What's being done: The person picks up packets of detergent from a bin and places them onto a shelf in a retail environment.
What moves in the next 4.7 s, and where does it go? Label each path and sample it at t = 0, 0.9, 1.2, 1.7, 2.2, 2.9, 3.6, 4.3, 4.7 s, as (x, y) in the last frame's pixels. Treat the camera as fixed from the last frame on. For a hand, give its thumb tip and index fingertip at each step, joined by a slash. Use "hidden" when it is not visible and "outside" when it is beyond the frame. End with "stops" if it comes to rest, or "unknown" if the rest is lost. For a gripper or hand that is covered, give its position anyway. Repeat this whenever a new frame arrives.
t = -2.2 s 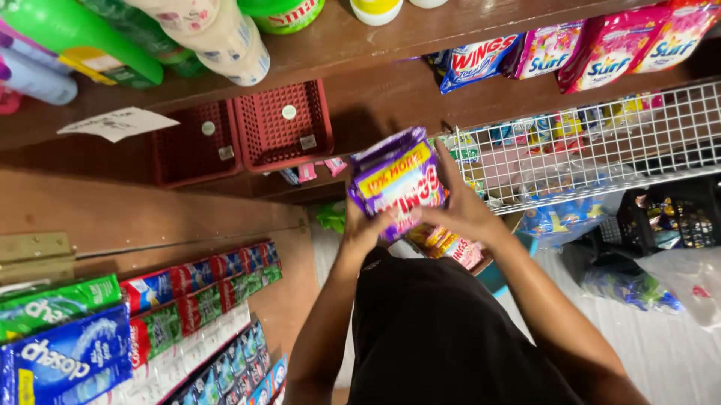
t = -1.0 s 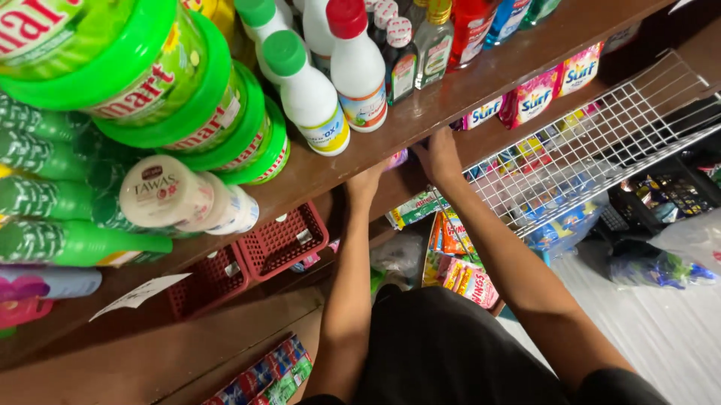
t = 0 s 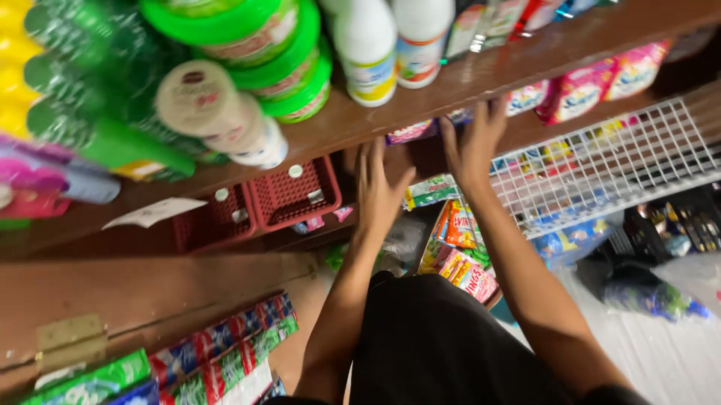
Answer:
pink Wings detergent sachet strip: (466, 275) (466, 275) (466, 275) (466, 275) (466, 275) (446, 286) (459, 303) (509, 372) (512, 382)
red plastic basket: (294, 191) (288, 186) (275, 201) stops
red plastic basket: (214, 218) (209, 216) (190, 228) stops
left hand: (411, 169)/(374, 136) (280, 225)/(261, 219) (282, 236)/(256, 218) (413, 310)/(421, 288) (449, 324)/(439, 311) (434, 355)/(422, 342) (437, 345)/(434, 339) outside outside/(507, 393)
right hand: (443, 122)/(466, 95) (314, 216)/(316, 202) (328, 227)/(325, 199) (438, 313)/(426, 288) (466, 315)/(453, 302) (461, 301)/(467, 280) (475, 308)/(464, 302) (492, 335)/(473, 314) (492, 327)/(482, 306)

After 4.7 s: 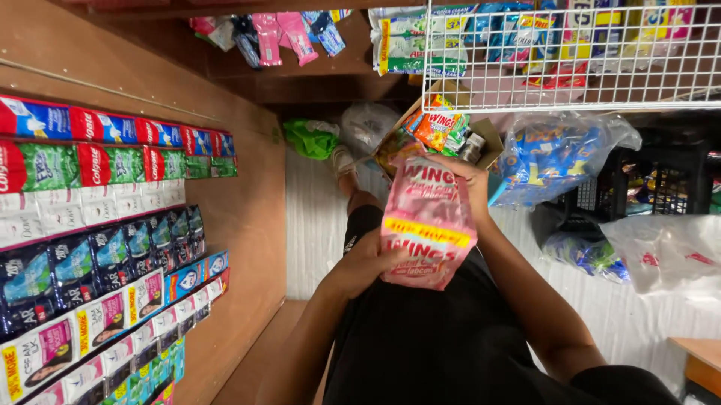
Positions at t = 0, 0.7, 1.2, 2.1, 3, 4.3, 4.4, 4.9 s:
pink Wings detergent sachet strip: (428, 225) (419, 210) (426, 193) (419, 210) (420, 198) (370, 117) stops
left hand: (410, 253)/(419, 233) (410, 201)/(417, 196) (416, 228)/(415, 217) (407, 234)/(415, 228) (406, 203)/(413, 201) (266, 59)/(288, 47) (258, 55)/(282, 44) (255, 67)/(275, 53)
right hand: (432, 177)/(431, 155) (419, 196)/(422, 172) (434, 185)/(426, 156) (417, 193)/(408, 174) (426, 163)/(415, 151) (475, 158)/(453, 157) (483, 158)/(459, 156) (495, 155)/(468, 153)

